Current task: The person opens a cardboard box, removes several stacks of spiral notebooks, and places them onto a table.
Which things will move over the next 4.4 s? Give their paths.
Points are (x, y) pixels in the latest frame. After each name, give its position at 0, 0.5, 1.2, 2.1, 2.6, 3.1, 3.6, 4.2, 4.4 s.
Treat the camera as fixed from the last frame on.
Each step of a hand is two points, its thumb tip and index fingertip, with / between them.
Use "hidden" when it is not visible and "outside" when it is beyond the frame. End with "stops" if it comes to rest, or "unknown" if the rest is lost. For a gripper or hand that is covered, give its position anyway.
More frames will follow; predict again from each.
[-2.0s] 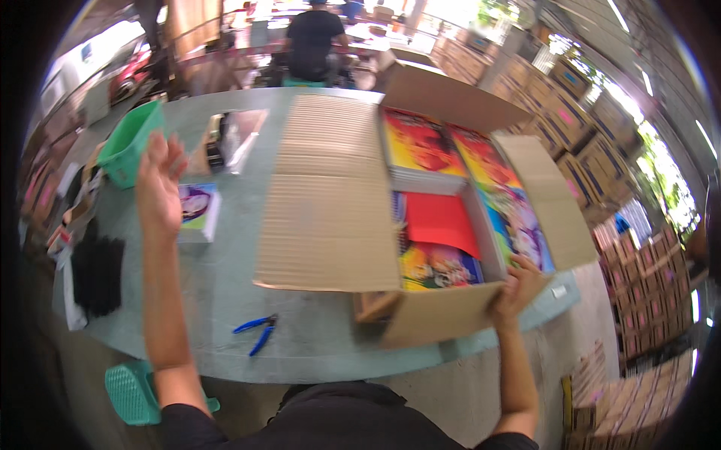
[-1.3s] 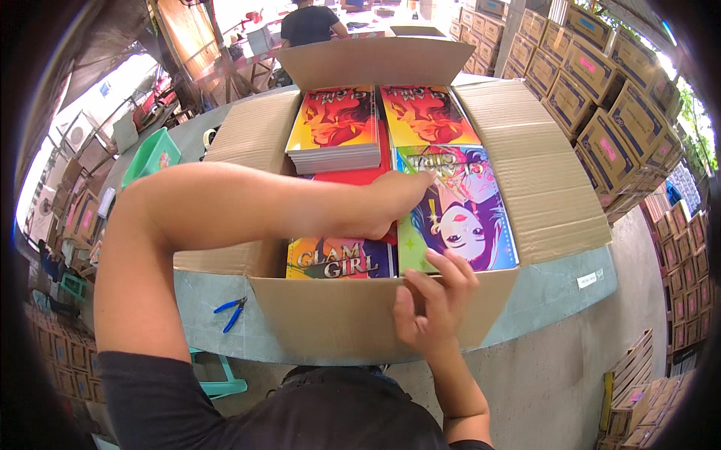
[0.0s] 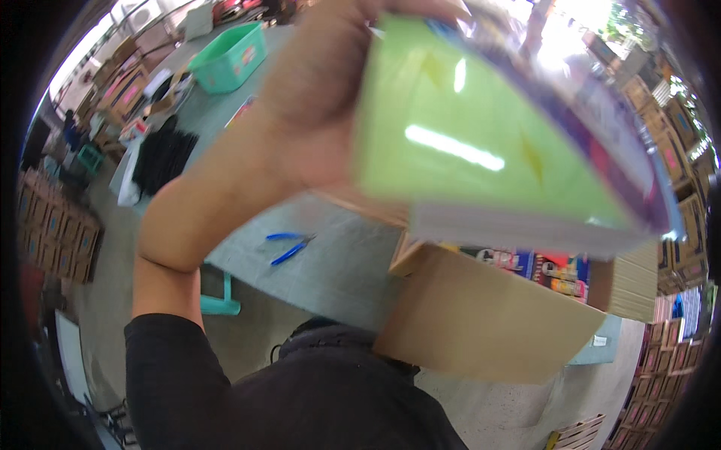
stack of green and purple notebooks: (507, 141) (200, 84) (237, 116) (217, 153) (215, 199) (251, 114) stops
left hand: (380, 40)/(396, 15) (145, 92)/(171, 78) (214, 120)/(229, 112) (188, 152)/(210, 146) (206, 173)/(233, 183) (222, 109)/(234, 105) (217, 159)/(220, 153) (201, 352)/(207, 359) (199, 363)/(206, 369)
right hand: (613, 417)/(622, 410) (583, 370)/(592, 360) (557, 360)/(566, 350) (442, 415)/(488, 373) (275, 165)/(253, 181) (273, 111)/(276, 115) (286, 108)/(304, 119) (244, 163)/(252, 168) (251, 183)/(257, 187)

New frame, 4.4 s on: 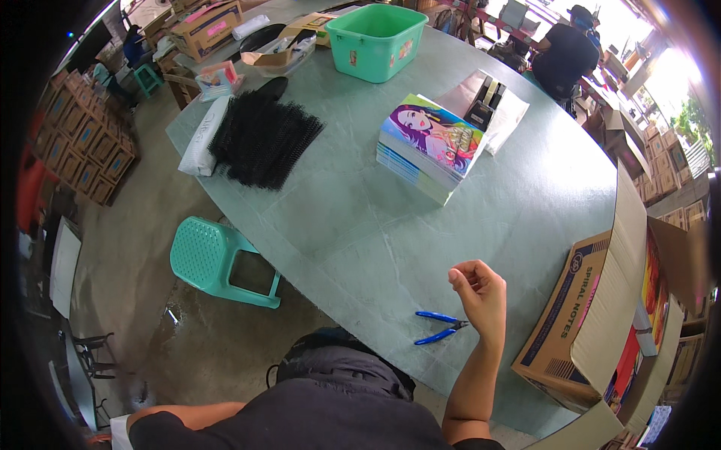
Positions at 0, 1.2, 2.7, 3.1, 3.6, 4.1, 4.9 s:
stack of red and yellow notebooks: (651, 281) (651, 281) (651, 281) (651, 281) (644, 276) (652, 293) (601, 189)
left hand: (269, 405)/(274, 410) (223, 412)/(228, 418) (381, 326)/(383, 320) (635, 333)/(645, 317) (622, 305)/(652, 298) (663, 309)/(683, 290) (521, 45)/(575, 111)
right hand: (453, 271)/(456, 276) (454, 296)/(456, 296) (433, 405)/(442, 384) (603, 438)/(608, 435) (631, 351)/(631, 348) (662, 295)/(641, 285) (660, 220)/(645, 201)

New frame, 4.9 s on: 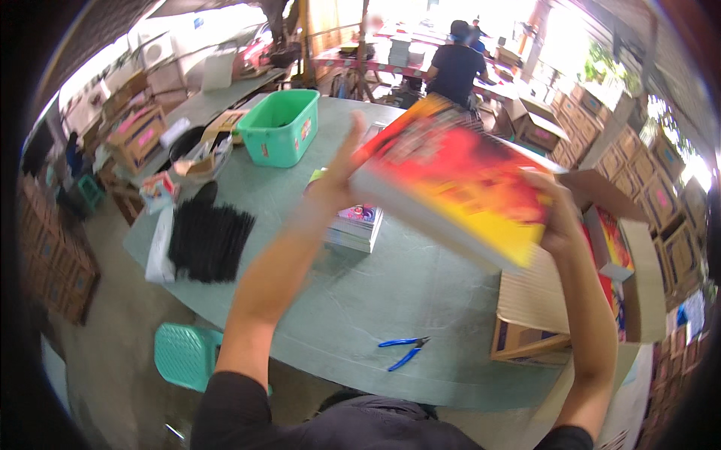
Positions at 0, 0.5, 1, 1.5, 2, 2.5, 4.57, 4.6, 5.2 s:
open cardboard box: (575, 281) (575, 281) (575, 281) (572, 286) (577, 286) (571, 281) (557, 281) stops
stack of red and yellow notebooks: (453, 182) (333, 178) (338, 192) stops
stack of red and yellow notebooks: (609, 242) (609, 242) (609, 242) (609, 242) (604, 236) (607, 245) (397, 203) stops
red paper sheet: (603, 287) (603, 287) (603, 287) (603, 287) (603, 287) (603, 287) (679, 281) (684, 300) (624, 395)
left hand: (355, 109)/(417, 135) (308, 162)/(311, 169) (368, 135)/(359, 124) (607, 236)/(590, 238) (601, 212)/(596, 222) (612, 234)/(607, 237) (540, 447)/(558, 447) outside (604, 410)/(599, 414)
right hand: (527, 171)/(510, 166) (364, 163)/(366, 170) (390, 186)/(397, 164) (604, 328)/(605, 332) (607, 327)/(603, 334) (605, 326)/(601, 333) (682, 329)/(687, 321) unknown

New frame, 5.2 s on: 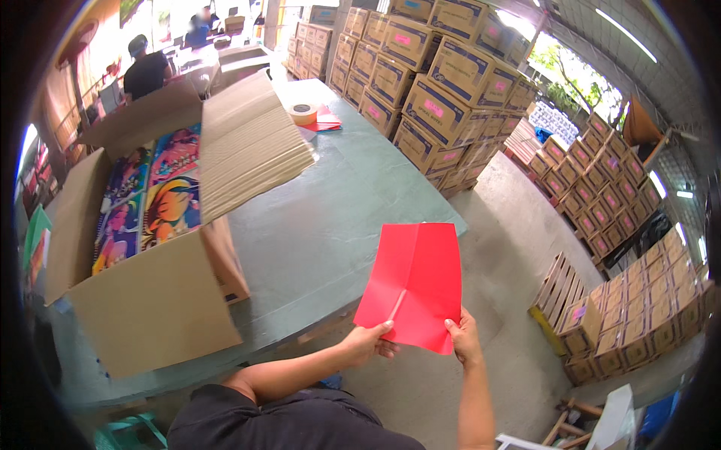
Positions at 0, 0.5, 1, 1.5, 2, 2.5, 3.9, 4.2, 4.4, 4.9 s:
red paper sheet: (413, 286) (339, 202) (298, 211) (284, 131) (303, 125) (305, 117) hidden hidden hidden hidden
roll of packing tape: (302, 114) (302, 114) (302, 114) (305, 113) (315, 99) (313, 112) hidden hidden hidden hidden
plastic-wrapped notebook: (304, 133) (304, 133) (296, 123) (277, 135) (261, 145) (261, 145) hidden hidden hidden hidden
stack of purple Glam Girl notebooks: (117, 234) (117, 234) (117, 234) (117, 234) (117, 234) (117, 234) (117, 234) (117, 234) (129, 243) (110, 238)
left hand: (391, 322)/(395, 327) (336, 242)/(338, 246) (313, 257)/(314, 259) (279, 166)/(280, 166) (298, 137)/(298, 140) (333, 219)/(330, 221) (98, 309)/(83, 288) (105, 318)/(90, 296) (101, 318)/(89, 296) (90, 311)/(86, 300)
right hand: (445, 320)/(443, 302) (395, 209)/(389, 205) (306, 158)/(302, 144) (306, 126)/(305, 115) (317, 116)/(315, 104) (338, 116)/(334, 105) (98, 261)/(111, 255) (106, 280)/(111, 274) (113, 292)/(124, 277) (96, 268)/(108, 251)

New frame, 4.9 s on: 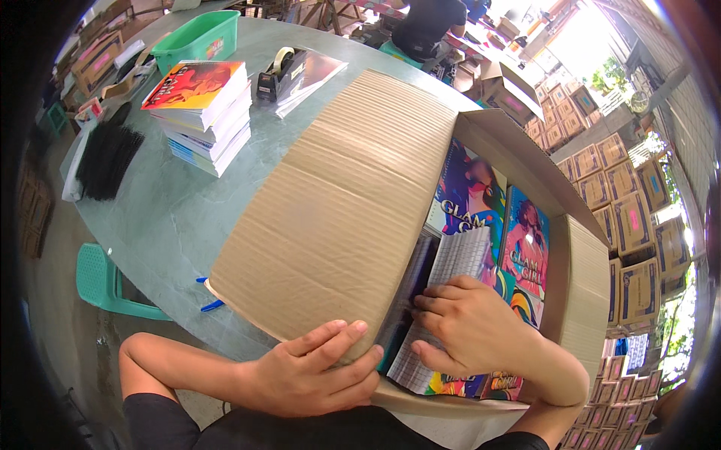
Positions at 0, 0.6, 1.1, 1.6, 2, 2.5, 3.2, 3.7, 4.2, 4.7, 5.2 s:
stack of purple Glam Girl notebooks: (451, 309) (485, 316) (449, 313) (499, 303) (182, 211) (192, 54) (200, 64) stops
stack of purple Glam Girl notebooks: hidden (408, 304) (408, 304) (408, 304) (408, 304) (408, 304) (408, 304) (408, 304) (408, 304) (433, 312) (473, 311)
left hand: (366, 397)/(361, 374) (462, 310)/(440, 306) (465, 343)/(421, 313) (479, 360)/(486, 313) (116, 213)/(155, 201) (158, 56)/(169, 56) (164, 59)/(175, 33) (357, 404)/(406, 399) (363, 405)/(404, 393) (362, 401)/(404, 391) (455, 377)/(398, 339)
right hand: (417, 346)/(434, 319) (475, 354)/(472, 324) (564, 409)/(530, 355) (576, 291)/(554, 273) (220, 143)/(253, 160) (196, 55)/(220, 68) (383, 393)/(414, 329) (418, 409)/(440, 395) (411, 358)/(370, 304) (402, 357)/(376, 318) (432, 356)/(406, 315)

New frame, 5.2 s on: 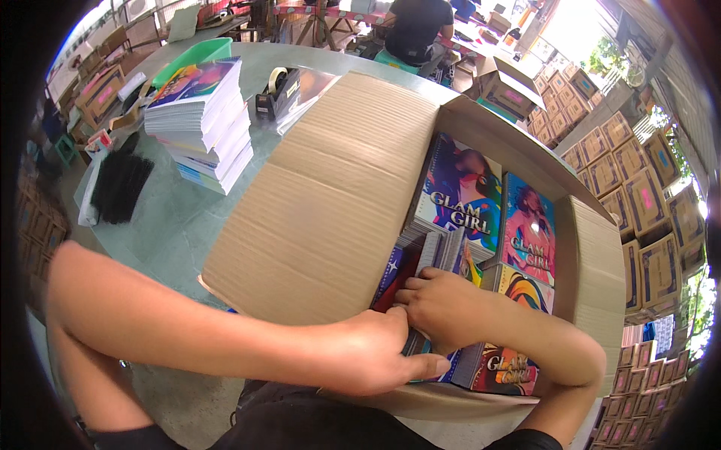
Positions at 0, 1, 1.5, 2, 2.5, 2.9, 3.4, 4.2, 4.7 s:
stack of purple Glam Girl notebooks: (442, 292) (563, 292) (294, 83) (175, 57) (182, 79) stops
left hand: (445, 369)/(390, 334) (536, 293)/(539, 273) (103, 109)/(208, 73) (127, 64)/(142, 60) (126, 82)/(143, 78) (129, 130)/(132, 123) (481, 318)/(490, 305) (449, 331)/(434, 333) (458, 336)/(440, 335)
right hand: (432, 352)/(401, 311) (637, 265)/(590, 260) (422, 72)/(388, 69) (215, 12)/(211, 33) (219, 46)/(241, 93) (320, 111)/(369, 148) (449, 417)/(477, 388) (476, 370)/(485, 352) (499, 376)/(505, 356)

